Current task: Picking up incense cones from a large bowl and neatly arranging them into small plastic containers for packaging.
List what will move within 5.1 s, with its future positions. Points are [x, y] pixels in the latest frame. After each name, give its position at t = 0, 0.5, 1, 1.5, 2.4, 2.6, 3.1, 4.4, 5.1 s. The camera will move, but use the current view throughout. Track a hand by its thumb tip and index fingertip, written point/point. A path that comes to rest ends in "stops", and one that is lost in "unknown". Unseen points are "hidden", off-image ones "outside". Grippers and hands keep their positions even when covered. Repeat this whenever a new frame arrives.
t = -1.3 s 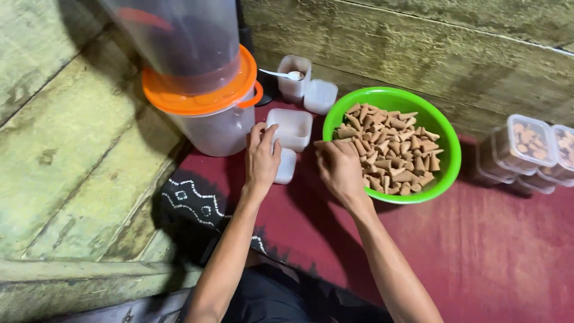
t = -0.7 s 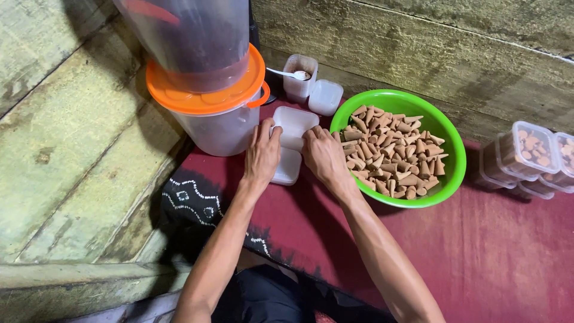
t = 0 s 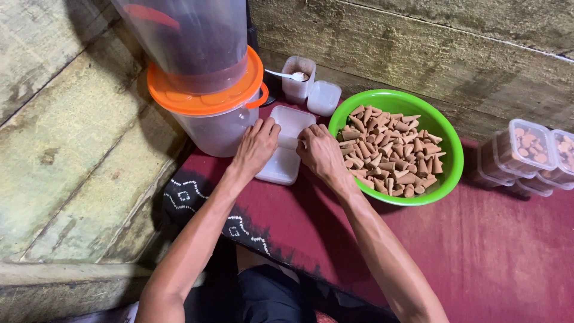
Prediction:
small clear plastic container: [292, 125] [292, 123] [296, 124] [360, 222] [386, 252] [385, 253] stops
left hand: [274, 138]/[275, 134] [272, 132]/[274, 130] [274, 131]/[280, 129] [327, 213]/[337, 213] [364, 240]/[373, 219] [363, 239]/[372, 222] [374, 243]/[378, 222] stops
right hand: [301, 143]/[302, 141] [301, 139]/[301, 138] [310, 139]/[310, 137] [384, 224]/[393, 203] [401, 257]/[405, 234] [403, 252]/[404, 234] stops

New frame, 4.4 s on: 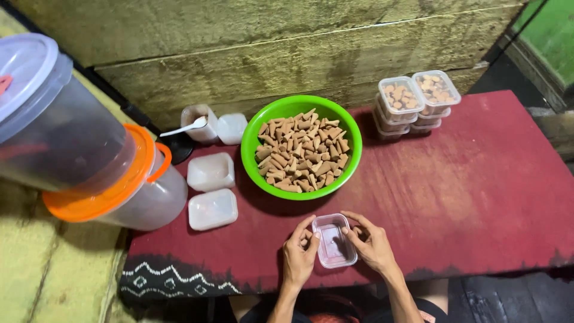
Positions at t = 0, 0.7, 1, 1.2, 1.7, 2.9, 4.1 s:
small clear plastic container: [334, 240] [335, 241] [334, 241] [334, 241] [334, 239] [325, 228] [327, 229]
left hand: [316, 235]/[314, 218] [316, 236]/[315, 218] [317, 235]/[315, 217] [317, 236]/[316, 218] [318, 232]/[315, 214] [308, 221]/[308, 218] [284, 152]/[286, 147]
right hand: [344, 230]/[340, 214] [347, 231]/[343, 214] [346, 230]/[342, 214] [346, 230]/[341, 215] [344, 227]/[341, 213] [340, 217]/[338, 208] [327, 139]/[329, 131]

